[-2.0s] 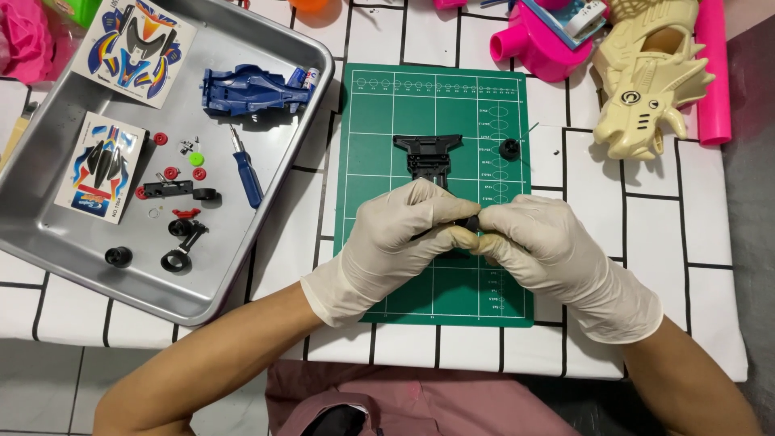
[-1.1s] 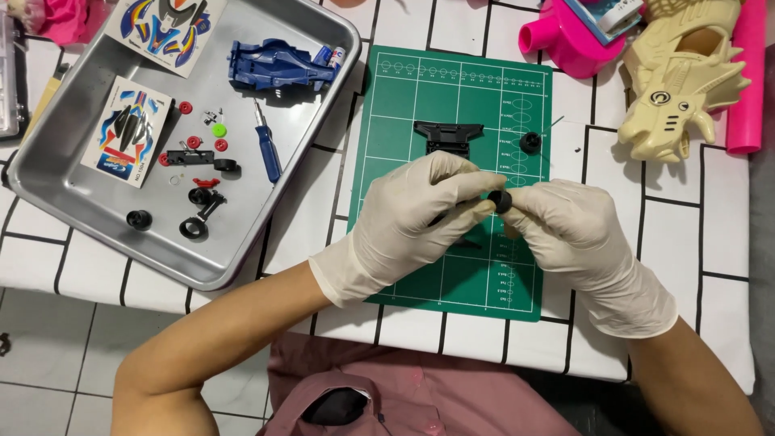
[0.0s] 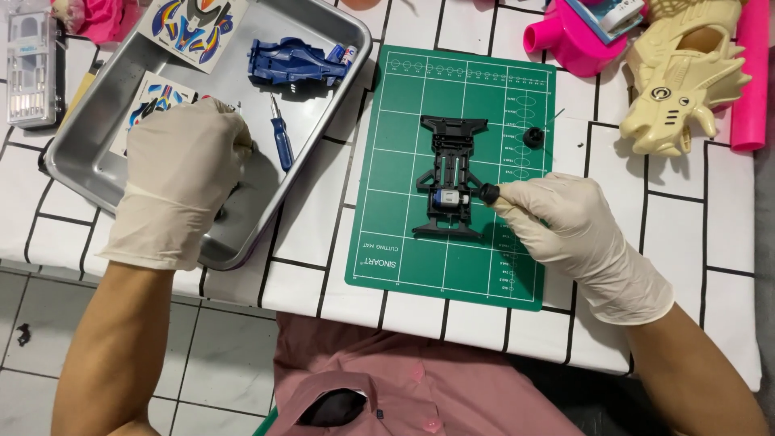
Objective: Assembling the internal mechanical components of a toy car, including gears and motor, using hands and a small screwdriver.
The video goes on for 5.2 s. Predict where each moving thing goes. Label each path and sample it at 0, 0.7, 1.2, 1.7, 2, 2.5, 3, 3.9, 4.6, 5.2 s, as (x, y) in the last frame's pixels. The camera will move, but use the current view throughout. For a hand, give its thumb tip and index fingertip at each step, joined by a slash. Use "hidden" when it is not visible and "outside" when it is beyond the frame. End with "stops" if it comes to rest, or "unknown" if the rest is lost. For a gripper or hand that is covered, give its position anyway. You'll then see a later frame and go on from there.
black wheel on metal axle: (488, 193) (514, 173) (498, 186) (498, 189) (497, 192) (497, 194) (495, 198) (496, 198) (495, 203) (495, 192)
black rubber tire: hidden (501, 155) (494, 172) (492, 177) (489, 181) (489, 184) (490, 192) (491, 191) (490, 195) (490, 183)
left hand: (223, 158)/(229, 147) (486, 167)/(515, 133) (481, 186)/(497, 152) (482, 192)/(502, 166) (482, 194)/(497, 165) (483, 198)/(492, 173) (485, 211)/(486, 177) (488, 214)/(498, 173) (484, 217)/(498, 180) (486, 197)/(472, 197)
right hand: (499, 201)/(498, 198) (527, 179)/(523, 172) (507, 189)/(510, 189) (508, 194)/(515, 199) (506, 195)/(513, 200) (506, 196)/(510, 197) (503, 204)/(508, 206) (502, 204)/(511, 211) (506, 198)/(509, 206) (505, 194)/(506, 200)

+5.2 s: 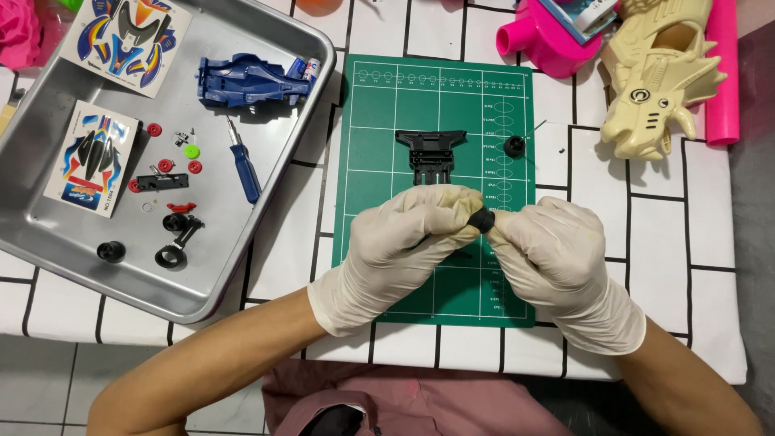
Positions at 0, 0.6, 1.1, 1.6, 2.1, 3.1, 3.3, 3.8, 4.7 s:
black wheel on metal axle: (483, 220) (493, 219) (486, 234) (483, 258) (481, 235) (488, 235) (482, 238) (473, 233) (482, 245)
black rubber tire: (481, 220) (489, 218) (485, 233) (482, 258) (480, 235) (485, 233) (481, 238) (472, 233) (481, 245)
left hand: (476, 230)/(460, 232) (479, 228)/(484, 190) (475, 228)/(490, 188) (476, 256)/(478, 243) (474, 242)/(476, 218) (481, 254)/(493, 198) (482, 216)/(470, 245) (468, 219)/(466, 229) (474, 258)/(473, 241)
right hand: (494, 219)/(495, 225) (504, 217)/(507, 228) (500, 232)/(497, 235) (498, 257)/(495, 264) (491, 234)/(492, 235) (499, 236)/(502, 243) (491, 241)/(497, 246) (485, 229)/(499, 249) (490, 243)/(501, 261)

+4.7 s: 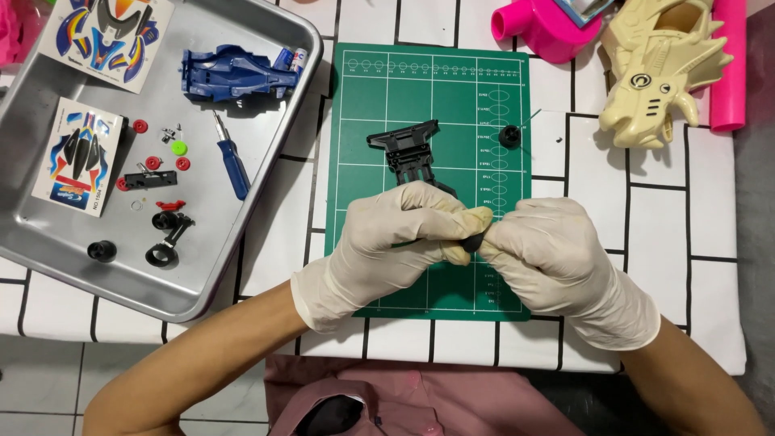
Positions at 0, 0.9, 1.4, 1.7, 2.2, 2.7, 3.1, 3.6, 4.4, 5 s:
black wheel on metal axle: (473, 241) (473, 212) (475, 230) (475, 216) (476, 215) (467, 233) (469, 214) (466, 223) stops
black rubber tire: (472, 241) (472, 212) (474, 230) (474, 216) (475, 215) (466, 233) (467, 214) (464, 223) stops
left hand: (466, 255)/(464, 237) (463, 220)/(473, 195) (466, 247)/(473, 214) (471, 233)/(465, 199) (472, 230)/(471, 172) (463, 246)/(470, 219) (467, 229)/(473, 187) (464, 242)/(465, 201) stops
right hand: (481, 240)/(493, 257) (482, 212)/(490, 210) (484, 233)/(491, 235) (485, 215)/(484, 204) (486, 217)/(494, 219) (476, 235)/(488, 253) (477, 213)/(484, 206) (477, 218)/(491, 232) (475, 221)/(476, 218) (474, 223)/(473, 216)

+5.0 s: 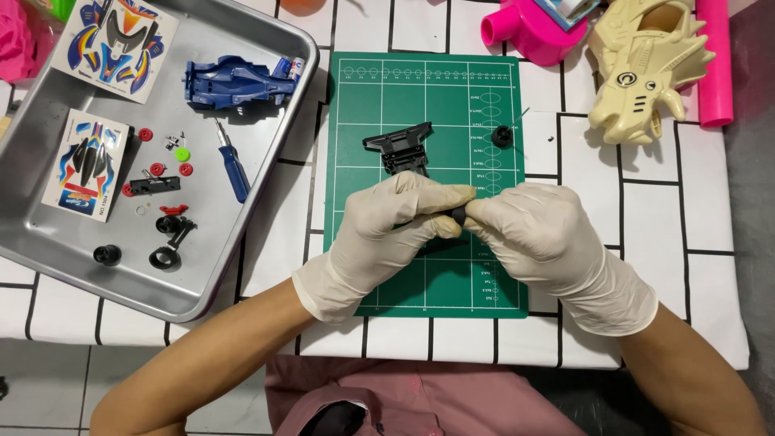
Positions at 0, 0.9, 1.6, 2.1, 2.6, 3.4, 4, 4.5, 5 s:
black wheel on metal axle: (458, 216) (447, 184) (512, 158) (512, 150) stops
black rubber tire: (458, 216) (447, 184) (512, 158) (512, 150) stops
small blue screwdriver: (231, 163) (231, 163) (231, 163) (231, 163) (231, 163) (227, 169) (110, 150) (301, 171) (410, 217)
left hand: (460, 233)/(460, 192) (449, 201)/(446, 162) outside unknown
right hand: (470, 217)/(469, 210) (487, 192)/(490, 182) (521, 142)/(539, 147) (523, 130)/(530, 115) (527, 139)/(543, 108) (547, 143)/(545, 112) (547, 142)/(545, 112) (508, 158)/(513, 151) (451, 232)/(462, 181)

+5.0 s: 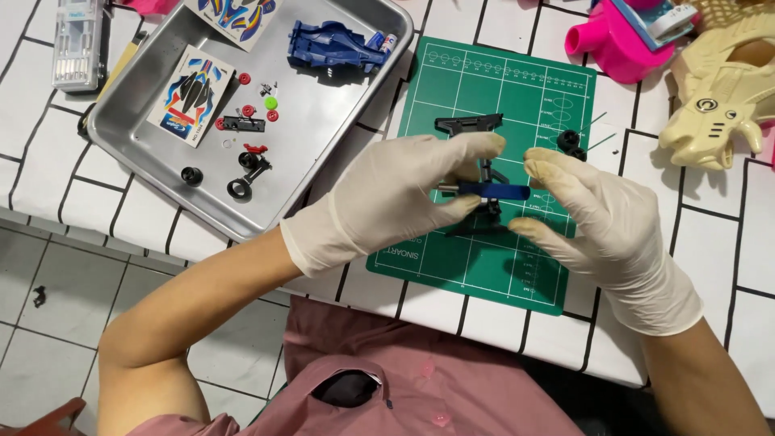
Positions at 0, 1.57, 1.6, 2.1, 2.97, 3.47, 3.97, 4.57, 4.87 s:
small blue screwdriver: (478, 190) (533, 181) (533, 180) (527, 183) (521, 188) (519, 187) stops
blue toy car body shell: (335, 48) (338, 50) (338, 49) (248, 27) (318, 42) stops
sticker sheet with black and blue decals: (191, 96) (191, 96) (191, 96) (191, 96) (204, 83) hidden hidden (149, 83) (149, 83)
left hand: (474, 206)/(498, 150) (325, 75)/(317, 48) (330, 74)/(319, 51) (257, 0)/(222, 16) (230, 107)/(198, 62) unknown
right hand: (510, 214)/(535, 164) (545, 208)/(555, 189) (545, 209)/(556, 188) (539, 216)/(553, 194) (534, 215)/(550, 181) (536, 213)/(549, 179) stops

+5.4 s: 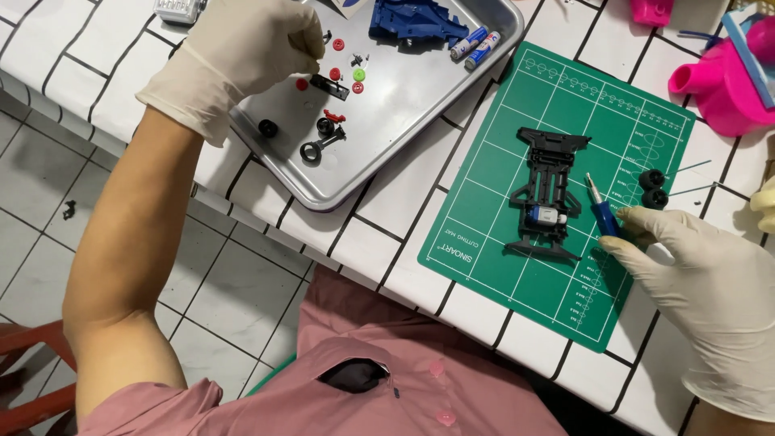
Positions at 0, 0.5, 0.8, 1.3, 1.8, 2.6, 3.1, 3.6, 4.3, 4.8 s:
small blue screwdriver: (602, 211) (612, 206) (647, 214) (647, 214) (647, 214) hidden hidden hidden hidden hidden
left hand: (302, 63)/(313, 56) (514, 142)/(543, 146) (565, 149)/(574, 152) (561, 121)/(618, 101) (583, 147)/(614, 107) (550, 163)/(574, 96) (551, 188)/(561, 102) (547, 186)/(560, 126) (547, 184)/(544, 149) (549, 182)/(545, 150)
right hand: (606, 243)/(628, 210) (609, 222)/(628, 197) (624, 173)/(636, 162) (601, 157)/(612, 146) (599, 150)/(609, 144) (584, 148)/(577, 147) (581, 150)/(566, 151) (579, 151)/(567, 149) (587, 159)/(570, 150) (583, 167)/(567, 150)

